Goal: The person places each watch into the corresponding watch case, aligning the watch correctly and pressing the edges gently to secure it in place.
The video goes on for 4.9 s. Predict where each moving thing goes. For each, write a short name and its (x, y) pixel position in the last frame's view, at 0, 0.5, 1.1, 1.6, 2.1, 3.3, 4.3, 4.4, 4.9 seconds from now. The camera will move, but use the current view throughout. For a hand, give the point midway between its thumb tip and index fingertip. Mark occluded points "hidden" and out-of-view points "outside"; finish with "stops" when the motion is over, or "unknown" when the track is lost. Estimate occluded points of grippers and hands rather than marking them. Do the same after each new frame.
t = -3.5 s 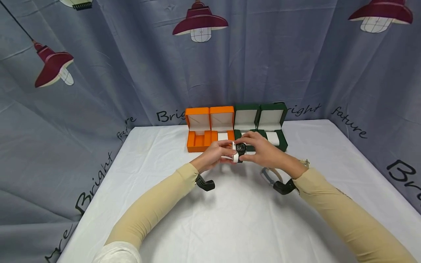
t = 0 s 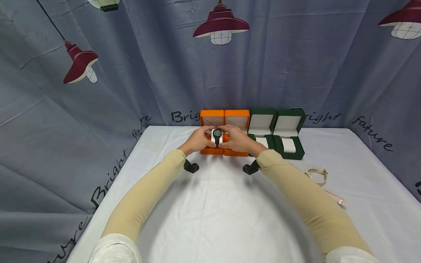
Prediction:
left hand: (221, 136) (217, 137) (216, 139) (217, 140) (216, 140) (209, 123) (210, 112) (209, 112) (209, 115)
right hand: (223, 137) (218, 138) (218, 140) (219, 139) (218, 139) (223, 124) (223, 114) (223, 115) (223, 119)

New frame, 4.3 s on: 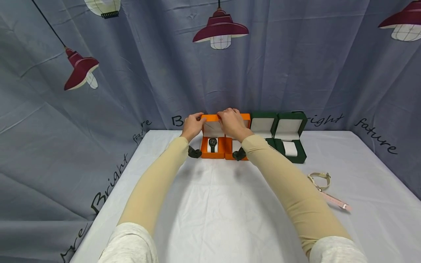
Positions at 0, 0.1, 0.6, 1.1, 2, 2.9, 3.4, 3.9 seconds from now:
orange watch box: (213, 137) (213, 137) (213, 139) (212, 140) (212, 144) (212, 145) (209, 143) (202, 141)
left hand: (210, 115) (210, 116) (210, 119) (210, 123) (210, 132) (211, 145) (208, 143) (201, 140)
right hand: (223, 118) (223, 118) (223, 123) (223, 127) (223, 135) (223, 149) (220, 147) (212, 144)

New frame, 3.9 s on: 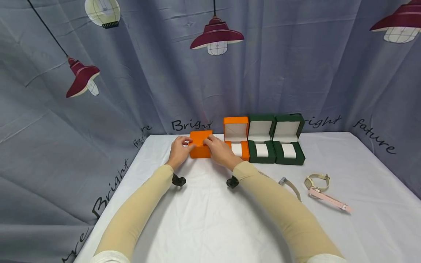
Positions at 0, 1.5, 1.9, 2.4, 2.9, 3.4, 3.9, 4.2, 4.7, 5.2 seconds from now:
left hand: (200, 143) (190, 141) (192, 140) (204, 140) (219, 142) (227, 145) (236, 147) (240, 149) stops
right hand: (211, 147) (205, 145) (212, 145) (225, 145) (241, 146) (249, 152) stops

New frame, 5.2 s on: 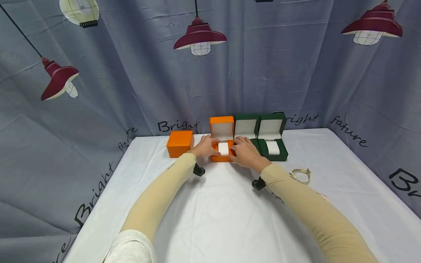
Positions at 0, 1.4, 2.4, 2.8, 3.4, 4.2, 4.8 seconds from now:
right hand: (235, 153) (235, 153) (236, 153) (236, 153) (243, 155) (264, 168) (269, 174)

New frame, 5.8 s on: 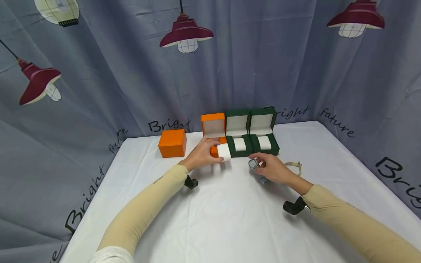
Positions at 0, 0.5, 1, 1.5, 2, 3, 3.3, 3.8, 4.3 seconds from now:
gray-blue digital watch: (254, 164) (252, 160) (244, 161) (240, 159) (238, 159) (237, 157) (237, 155) stops
left hand: (228, 151) (231, 153) (232, 153) (233, 150) (234, 151) (235, 154) (237, 153) (233, 151) (232, 151)
right hand: (258, 164) (253, 160) (246, 163) (243, 161) (242, 161) (242, 153) (242, 151) (240, 151) (239, 152)

